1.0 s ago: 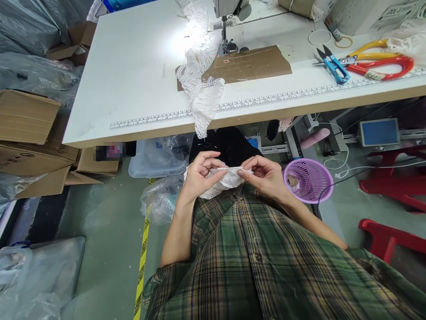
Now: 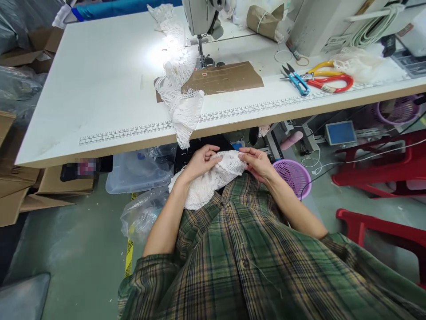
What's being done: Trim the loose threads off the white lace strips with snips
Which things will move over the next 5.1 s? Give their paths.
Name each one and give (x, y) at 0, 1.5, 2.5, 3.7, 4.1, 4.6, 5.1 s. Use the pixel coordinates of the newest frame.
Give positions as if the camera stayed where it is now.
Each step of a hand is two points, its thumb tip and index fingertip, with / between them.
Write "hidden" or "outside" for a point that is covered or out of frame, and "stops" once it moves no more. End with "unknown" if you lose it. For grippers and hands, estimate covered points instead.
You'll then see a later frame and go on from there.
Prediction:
blue thread snips: (296, 80) (296, 80) (296, 80) (293, 71) (205, 173) (207, 170) (187, 172)
long white lace strip: (178, 87) (178, 87) (178, 87) (173, 101) (175, 100) (176, 102) (175, 104)
bunch of white lace pieces: (213, 176) (191, 185) (187, 190) (191, 191) (191, 188) (191, 193) (188, 195)
left hand: (223, 160)/(219, 152) (187, 179)/(185, 179) (181, 160)/(188, 151) (182, 200)/(189, 200) (196, 196)/(198, 187) (193, 182)/(193, 179) (185, 180)/(187, 181)
right hand: (237, 156)/(239, 153) (213, 174)/(204, 167) (221, 150)/(212, 148) (290, 78)/(277, 76) (193, 188)/(199, 187) (201, 177)/(198, 180) (181, 171)/(196, 184)

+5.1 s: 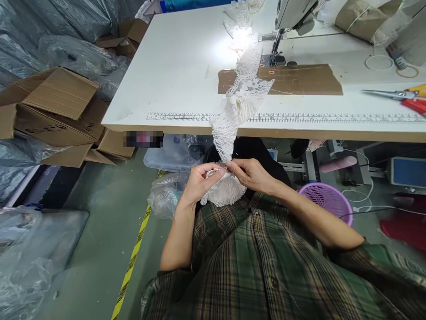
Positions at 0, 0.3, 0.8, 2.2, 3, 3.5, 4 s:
blue thread snips: (233, 166) (232, 169) (260, 150) (238, 168) (303, 128) (355, 95) (355, 95)
long white lace strip: (240, 96) (249, 75) stops
left hand: (226, 173)/(226, 174) (225, 173)/(224, 176) (230, 148)/(224, 145) (236, 174)/(236, 174) (232, 173)/(232, 173) (230, 167)/(232, 168) (217, 173)/(213, 166)
right hand: (227, 164)/(233, 179) (227, 168)/(233, 182) (247, 146)/(244, 146) (236, 167)/(238, 182) (285, 135)/(274, 143) (232, 184)/(228, 175) (265, 169)/(262, 171)

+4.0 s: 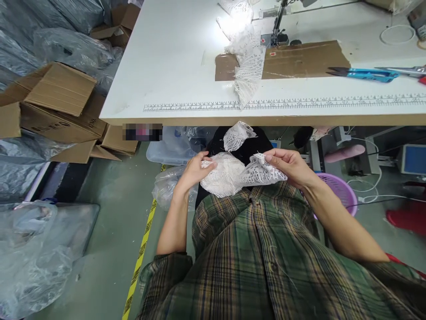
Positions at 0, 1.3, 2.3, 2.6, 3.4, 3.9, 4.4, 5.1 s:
blue thread snips: (365, 75) (365, 75) (365, 75) (365, 75) (365, 75) (365, 75) (365, 75) (352, 76)
bunch of white lace pieces: (230, 173) (231, 179) (232, 179) (232, 178) (232, 177) (233, 176) (225, 182) (227, 177)
left hand: (217, 164)/(213, 158) (233, 181)/(230, 180) (235, 168)/(224, 168) (237, 168)/(225, 164) (230, 163)/(217, 150) (226, 163)/(216, 154) (226, 167)/(217, 153) (222, 129)/(227, 132)
right hand: (265, 159)/(262, 161) (242, 183)/(239, 183) (240, 170)/(249, 169) (243, 171)/(251, 167) (252, 167)/(252, 154) (249, 166)/(250, 150) (244, 168)/(241, 163) (342, 79)/(332, 73)

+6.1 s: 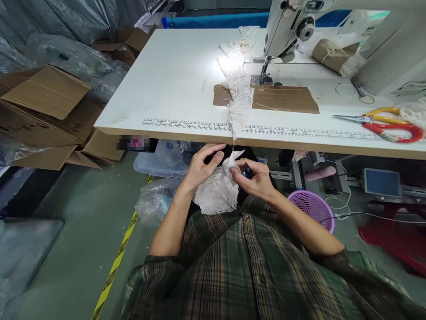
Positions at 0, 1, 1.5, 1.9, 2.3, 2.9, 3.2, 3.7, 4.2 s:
blue thread snips: (247, 171) (226, 173) (228, 182) (238, 178) (248, 174) (258, 179) (241, 178) (251, 178) (232, 171)
long white lace strip: (240, 96) (231, 111) (232, 110) (232, 110) (232, 110) (231, 113) (237, 114) stops
left hand: (224, 155)/(227, 149) (223, 185)/(223, 183) (224, 187)/(223, 191) (226, 189)/(223, 195) (216, 156)/(216, 160) (210, 200)/(203, 211) (232, 205)/(228, 206) (237, 183)/(230, 183) (231, 178)/(230, 180)
right hand: (230, 173)/(231, 177) (227, 171)/(222, 185) (228, 182)/(230, 194) (223, 184)/(231, 195) (238, 175)/(238, 185) (241, 180)/(244, 191) (223, 183)/(231, 188) (237, 184)/(239, 187) (231, 170)/(242, 184)

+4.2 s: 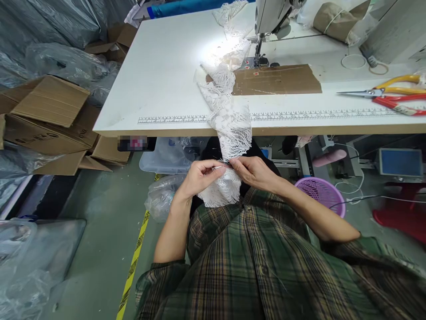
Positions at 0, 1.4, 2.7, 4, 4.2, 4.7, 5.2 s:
blue thread snips: (230, 164) (321, 96) stops
long white lace strip: (226, 105) (218, 86) stops
bunch of white lace pieces: (222, 187) (221, 186) (211, 194) stops
white lace piece: hidden hidden (239, 173) (261, 160) (288, 166) (270, 163) (270, 167)
left hand: (228, 171)/(229, 172) (218, 160)/(225, 162) (232, 174)/(231, 158) (233, 152)/(230, 158) (209, 161)/(210, 164) (207, 187)/(205, 186) (208, 183)/(206, 187)
right hand: (229, 163)/(241, 175) (224, 173)/(221, 163) (239, 155)/(241, 170) (280, 149)/(279, 144) (306, 155)/(304, 151) (289, 154)/(288, 154) (288, 159)/(289, 159)

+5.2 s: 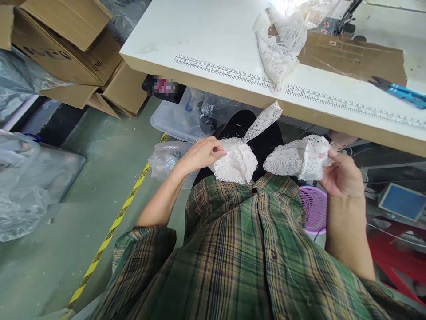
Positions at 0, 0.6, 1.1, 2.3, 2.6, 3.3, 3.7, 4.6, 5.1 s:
blue thread snips: (401, 92) (401, 92) (401, 92) (401, 92) (401, 92) (401, 92) (401, 92) outside (264, 159)
bunch of white lace pieces: (234, 161) (234, 161) (234, 161) (234, 161) (234, 161) (234, 161) (234, 161) (234, 161) (243, 160)
white lace piece: (300, 157) (306, 164) (289, 157) (269, 160) (263, 150) (265, 158) (239, 154) hidden hidden
left hand: (226, 155)/(222, 158) (245, 153)/(245, 153) (287, 119)/(299, 150) (257, 162)/(273, 134) (246, 145)/(254, 126) (258, 175)/(271, 144) (235, 141)/(238, 131) (272, 125)/(250, 132) (245, 151)/(243, 142)
right hand: (326, 155)/(325, 155) (324, 160)/(323, 156) (339, 144)/(324, 152) (290, 145)/(287, 153) (291, 144)/(294, 156) (271, 162)/(270, 162) (259, 153)/(259, 147) outside/(416, 96) (246, 159)/(251, 164)

